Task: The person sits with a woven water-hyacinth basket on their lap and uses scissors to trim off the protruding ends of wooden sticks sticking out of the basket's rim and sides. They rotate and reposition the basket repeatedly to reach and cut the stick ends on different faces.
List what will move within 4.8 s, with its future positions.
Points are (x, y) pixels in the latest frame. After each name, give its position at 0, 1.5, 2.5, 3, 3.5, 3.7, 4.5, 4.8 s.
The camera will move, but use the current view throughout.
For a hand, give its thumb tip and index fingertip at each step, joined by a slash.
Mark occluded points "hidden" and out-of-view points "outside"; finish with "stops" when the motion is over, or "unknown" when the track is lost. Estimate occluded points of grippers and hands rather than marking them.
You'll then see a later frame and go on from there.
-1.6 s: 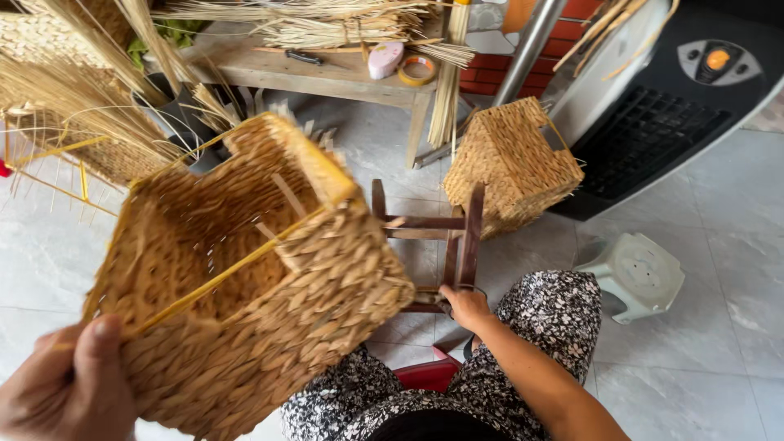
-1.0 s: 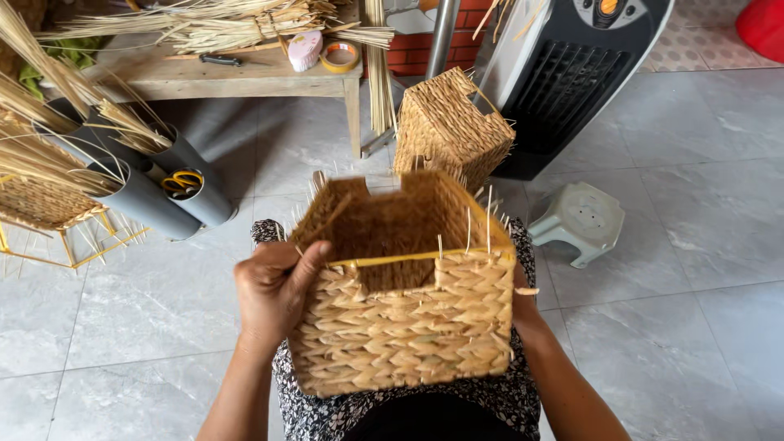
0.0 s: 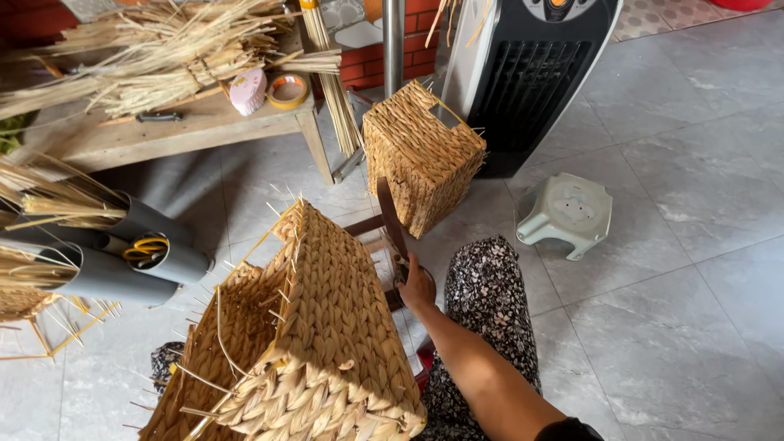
woven basket with yellow rim: (294, 343) hidden hidden hidden hidden (318, 307) (347, 338) (345, 320)
large metal scissors: (401, 267) (582, 1) (626, 84) (610, 83) (526, 170) (481, 148) (474, 112) (451, 119)
right hand: (392, 278)/(408, 239) outside (601, 66)/(629, 59) (584, 76)/(607, 68) (513, 158)/(535, 155) (464, 163)/(490, 145) (449, 109)/(465, 104) (444, 117)/(450, 106)

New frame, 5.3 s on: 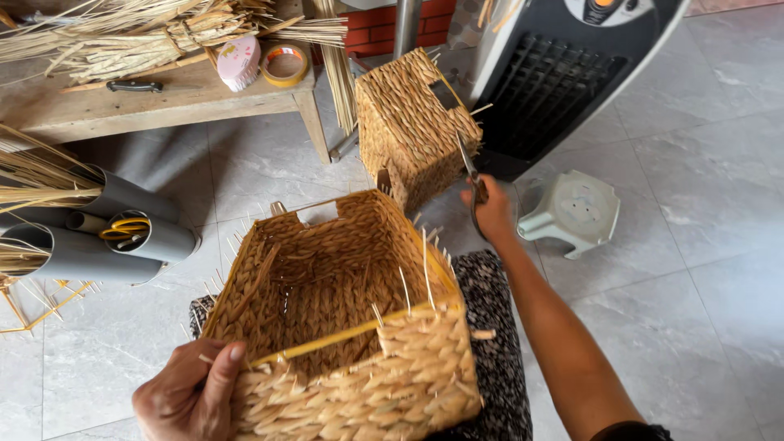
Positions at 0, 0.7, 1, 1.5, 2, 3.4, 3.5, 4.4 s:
woven basket with yellow rim: (343, 325) (371, 338) (366, 349) (354, 344) (346, 345) (345, 339) (344, 340) (341, 333)
large metal scissors: (473, 181) (514, 293) (545, 302) (518, 349) (496, 327) (501, 369) (499, 370) (512, 341)
left hand: (235, 344)/(232, 365) (228, 331)/(248, 336) (260, 406)/(245, 408) (402, 368)/(397, 355) (405, 365)/(403, 348) (416, 405)/(410, 408) (418, 406)/(412, 409) (421, 366)/(417, 361)
right hand: (458, 186)/(468, 171) (493, 306)/(493, 279) (516, 322)/(525, 281) (514, 364)/(515, 328) (527, 328)/(491, 313) (532, 366)/(502, 355) (525, 371)/(498, 356) (524, 352)/(513, 326)

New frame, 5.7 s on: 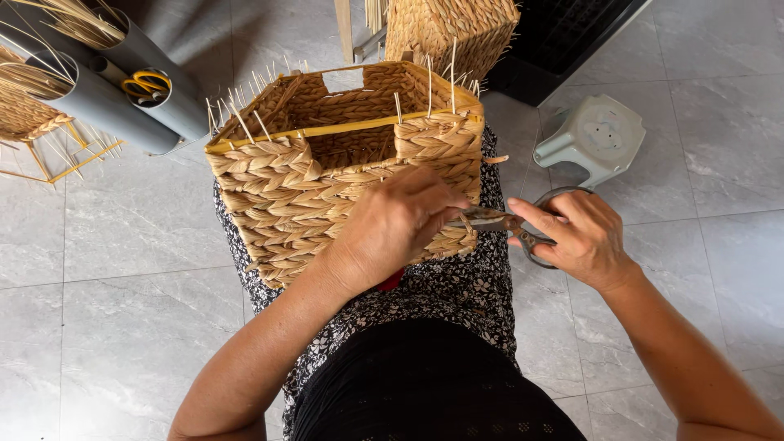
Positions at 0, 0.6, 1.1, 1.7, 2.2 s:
woven basket with yellow rim: (349, 165) (350, 167) (367, 172) (380, 168) (380, 167)
large metal scissors: (512, 223) (513, 217) (544, 226) (495, 244) (477, 244)
left hand: (452, 219)/(456, 206) (469, 217)/(467, 208) (357, 217)/(359, 209) (401, 234)/(394, 231) (397, 233)/(389, 229)
right hand: (512, 241)/(514, 206) (510, 228)/(512, 195) (528, 252)/(542, 200) (513, 260)/(488, 227) (503, 262)/(464, 231)

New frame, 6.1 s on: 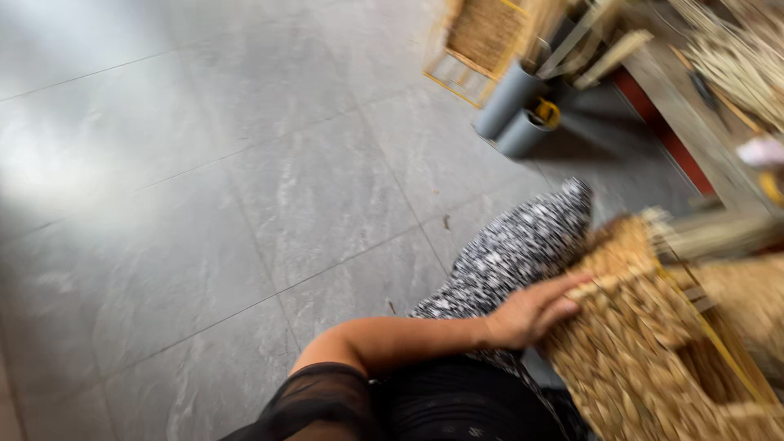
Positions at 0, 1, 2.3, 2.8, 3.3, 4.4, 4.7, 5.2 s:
woven basket with yellow rim: (655, 343) (634, 351) (636, 348) (664, 348) (654, 355) (627, 346) (647, 347) (646, 346)
large metal scissors: hidden (688, 438) (654, 384) (582, 417) (541, 378) outside outside outside
left hand: (575, 306)/(590, 271) (625, 303)/(632, 285) (634, 321)/(638, 310) (599, 286)/(616, 272) (585, 327)/(582, 310) (593, 301)/(593, 291) (659, 363)/(674, 351) (651, 408)/(661, 401)
right hand: (685, 438)/(703, 435) outside/(705, 432) (625, 410)/(657, 373) (587, 411)/(624, 392) (570, 385)/(579, 358) outside outside outside

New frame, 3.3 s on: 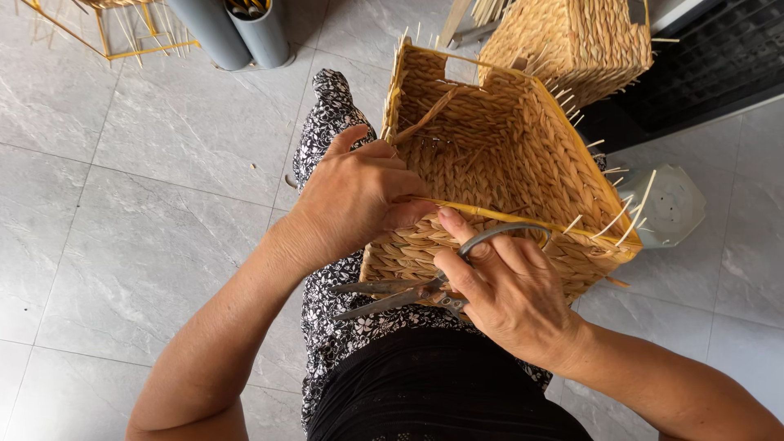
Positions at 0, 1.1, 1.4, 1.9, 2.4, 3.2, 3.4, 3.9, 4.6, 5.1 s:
woven basket with yellow rim: (496, 184) (474, 195) (480, 196) (480, 193) (488, 196) (494, 199) (494, 199) (469, 194) (460, 193) (454, 191)
large metal scissors: (435, 289) (614, 304) (606, 290) (579, 277) (578, 271) (579, 271) (613, 295) (633, 251) (612, 241) (544, 307)
left hand: (431, 215)/(420, 198) (417, 189)/(412, 175) (498, 200)/(500, 179) (523, 231)/(525, 221) (531, 234)/(534, 223) (532, 200)/(532, 194) (529, 169)/(533, 147) (583, 209)/(583, 197) (574, 162)/(575, 160) (539, 220)/(542, 211)
right hand: (462, 265)/(445, 249) (582, 319)/(621, 281) (589, 319)/(620, 275) (586, 304)/(595, 267) (604, 288)/(594, 252) (602, 278)/(594, 258) (606, 310)/(617, 278) (610, 304)/(622, 245) (601, 282)/(611, 239) (554, 278)/(562, 267)

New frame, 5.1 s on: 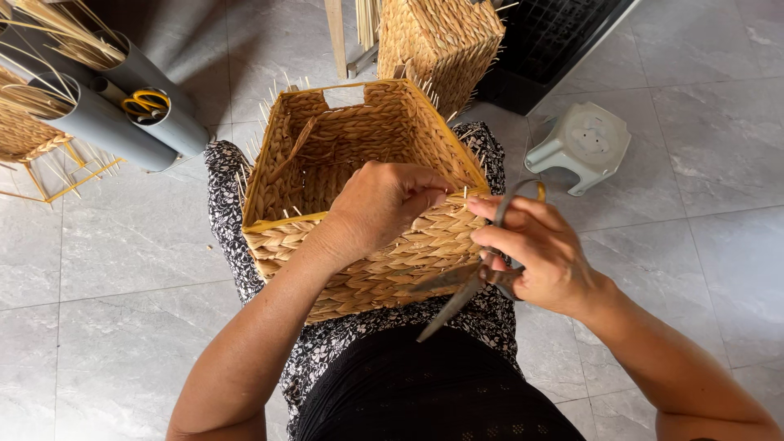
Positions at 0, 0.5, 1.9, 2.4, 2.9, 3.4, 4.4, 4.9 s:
woven basket with yellow rim: (365, 202) (366, 196) (354, 204) (349, 210) (309, 188) (277, 189) (361, 124) (366, 91)
large metal scissors: (484, 274) (468, 268) (494, 237) (484, 239) (463, 260) (451, 283) (534, 234) (492, 120)
left hand: (443, 199)/(447, 190) (448, 209)/(434, 205) (406, 205)/(386, 203) (373, 231)/(364, 219) (319, 155)/(312, 151) (261, 104)/(261, 93) (380, 43)/(374, 32) unknown
right hand: (486, 245)/(481, 233) (493, 247)/(465, 239) (466, 244)/(467, 229) (456, 241)/(458, 228) (435, 268)/(439, 257) (433, 290)/(432, 273) (508, 259)/(522, 213) (459, 153)/(497, 99)

